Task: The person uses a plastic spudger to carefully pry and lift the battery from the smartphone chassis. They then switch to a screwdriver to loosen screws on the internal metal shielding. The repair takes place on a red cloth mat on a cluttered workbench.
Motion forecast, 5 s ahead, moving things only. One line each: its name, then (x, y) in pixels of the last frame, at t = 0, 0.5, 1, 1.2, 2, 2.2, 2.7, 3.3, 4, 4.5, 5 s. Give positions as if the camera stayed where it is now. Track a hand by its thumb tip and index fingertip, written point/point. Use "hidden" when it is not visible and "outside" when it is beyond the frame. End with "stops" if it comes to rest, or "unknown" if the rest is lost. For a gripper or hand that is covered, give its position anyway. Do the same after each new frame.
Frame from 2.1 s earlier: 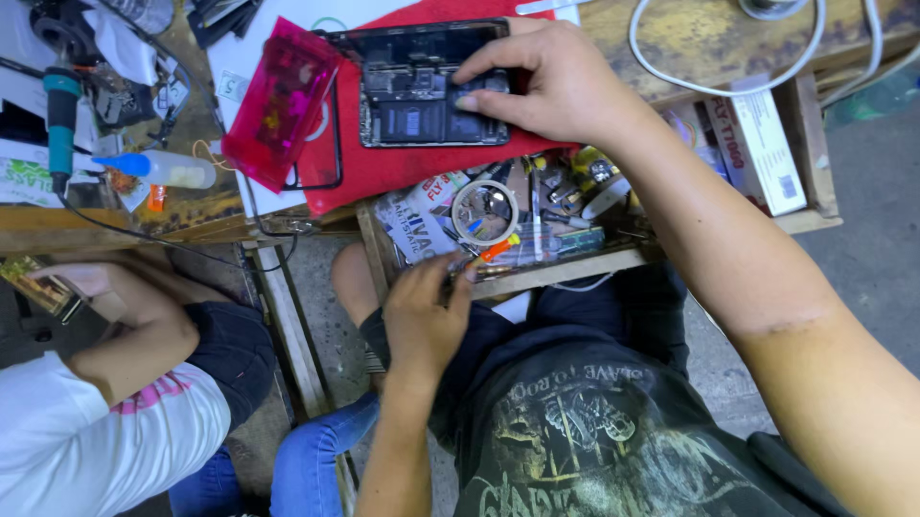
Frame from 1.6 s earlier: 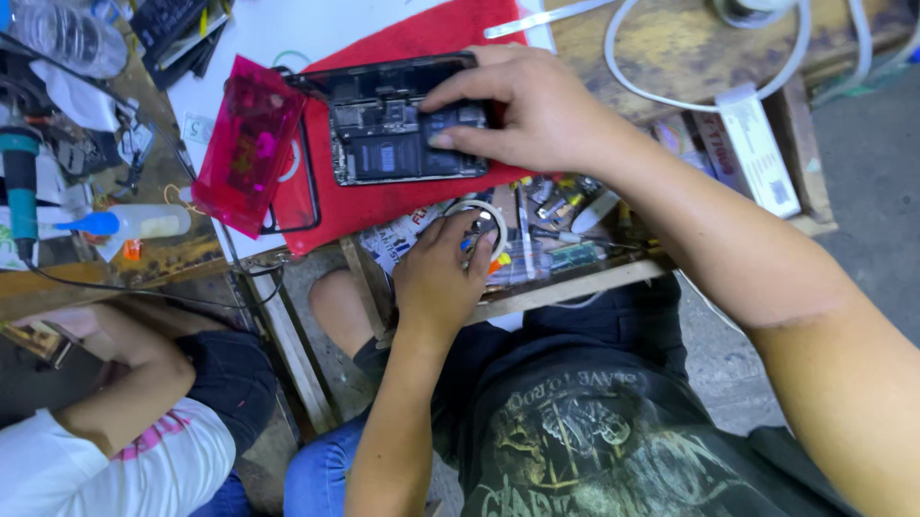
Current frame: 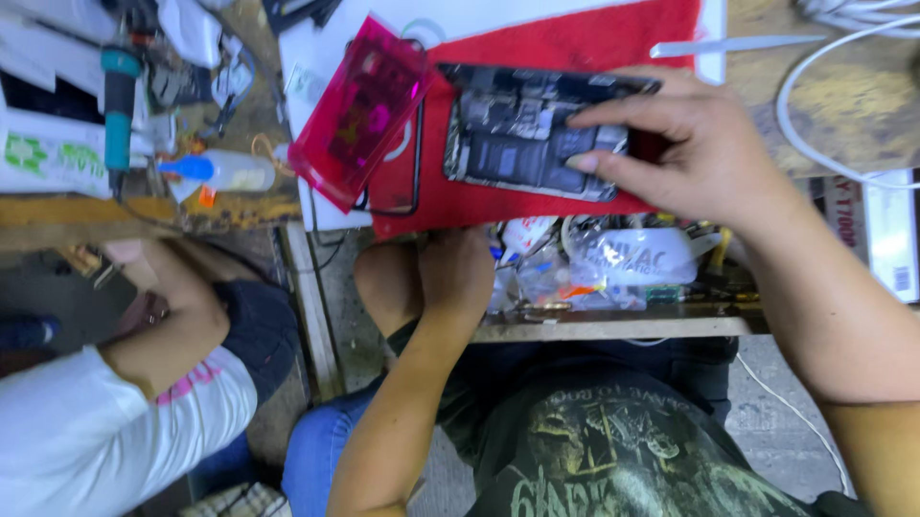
opened black smartphone: (538, 132) (532, 140) (518, 142) (515, 140) (510, 143) (515, 144) (517, 145) (523, 144) (523, 142) (524, 143) (543, 140)
yellow precision screwdriver: hidden (479, 243) (539, 270) (518, 271) (431, 193) (464, 170) (457, 134) (497, 113) (501, 113) (503, 112) hidden
left hand: (476, 240)/(474, 230) (484, 253)/(482, 236) (539, 278)/(535, 258) (529, 277)/(522, 264) (448, 207)/(399, 176) (490, 180)/(421, 165) (485, 153)/(412, 133) (517, 134)/(471, 106) (518, 132)/(475, 101) (520, 131)/(481, 101) (536, 123)/(505, 89)
right hand: (585, 172)/(584, 124) (591, 168)/(576, 135) (578, 171)/(568, 133) (577, 166)/(567, 126) (575, 170)/(560, 133) (564, 197)/(561, 138) (582, 169)/(568, 148) (580, 169)/(562, 127) (577, 169)/(562, 127) stops

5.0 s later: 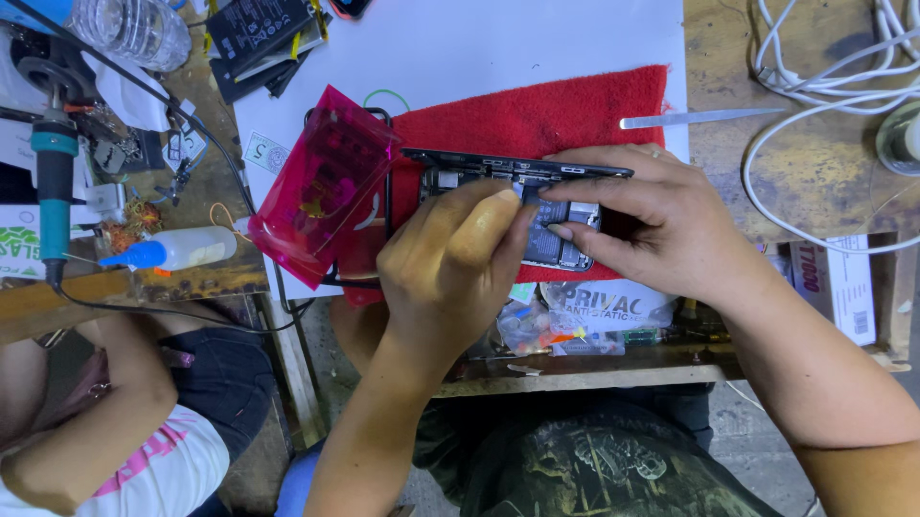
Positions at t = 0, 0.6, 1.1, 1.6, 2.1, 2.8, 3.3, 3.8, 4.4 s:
yellow precision screwdriver: hidden hidden (510, 198) (501, 211) (493, 222) (501, 236) (498, 222) (496, 209) (482, 180)
left hand: (527, 208)/(497, 196) (529, 197)/(494, 197) (531, 204)/(499, 197) (531, 218)/(490, 215) (518, 219)/(484, 207) (528, 224)/(487, 212) (520, 227)/(476, 208) (516, 204)/(475, 185) (518, 188)/(444, 164)
right hand: (564, 242)/(553, 196) (566, 236)/(555, 196) (570, 235)/(557, 192) (572, 245)/(558, 202) (572, 237)/(555, 199) (566, 239)/(550, 190) (556, 244)/(543, 196) (554, 232)/(541, 185) (550, 229)/(548, 194)

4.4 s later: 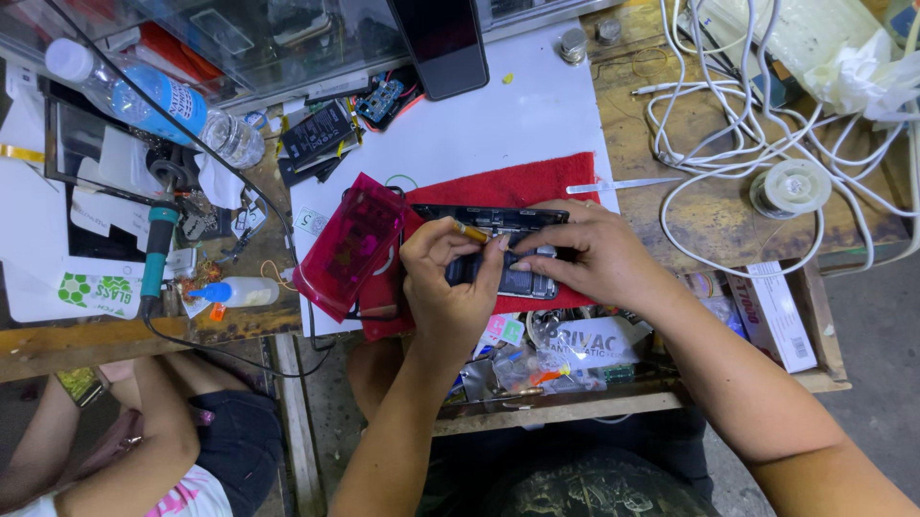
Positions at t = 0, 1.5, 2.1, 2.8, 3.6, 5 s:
opened black smartphone: (506, 253) (498, 250) (493, 267) (488, 267) (477, 241) (481, 234)
yellow precision screwdriver: (474, 233) (465, 238) (460, 257) (411, 259) (408, 240) (486, 242)
left hand: (499, 240)/(449, 220) (487, 246)/(439, 230) (484, 264)/(435, 249) (433, 259)/(373, 251) (432, 245)/(374, 239) (505, 256)/(452, 233)
right hand: (525, 272)/(522, 247) (523, 287)/(512, 232) (520, 283)/(518, 265) (549, 277)/(518, 246) (557, 240)/(516, 220) (545, 259)/(520, 222)

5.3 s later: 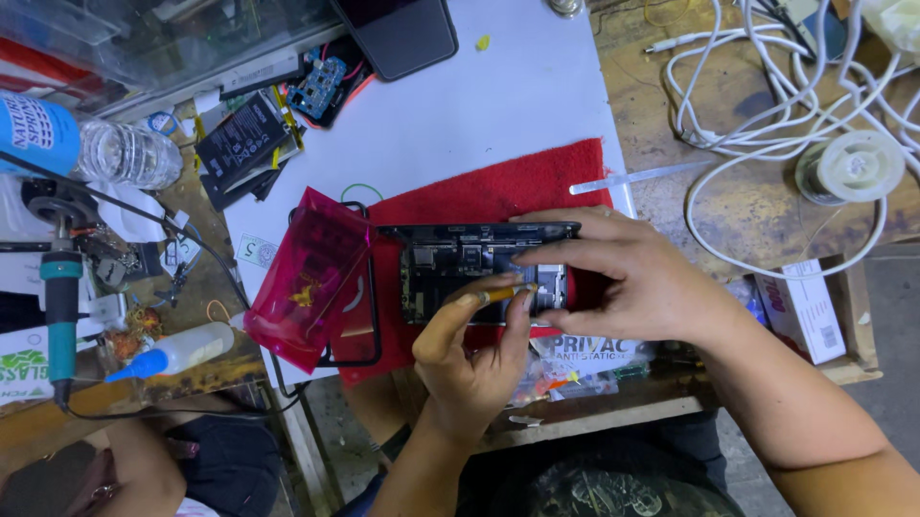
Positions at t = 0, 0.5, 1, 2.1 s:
yellow precision screwdriver: (500, 293) (496, 295) (505, 292) (447, 277)
left hand: (527, 302)/(470, 301) (525, 302)/(467, 304) (532, 299)/(478, 300) (469, 283)/(412, 287)
right hand: (553, 322)/(527, 262) (550, 312)/(530, 262) (549, 318)/(531, 264) (553, 299)/(537, 282)

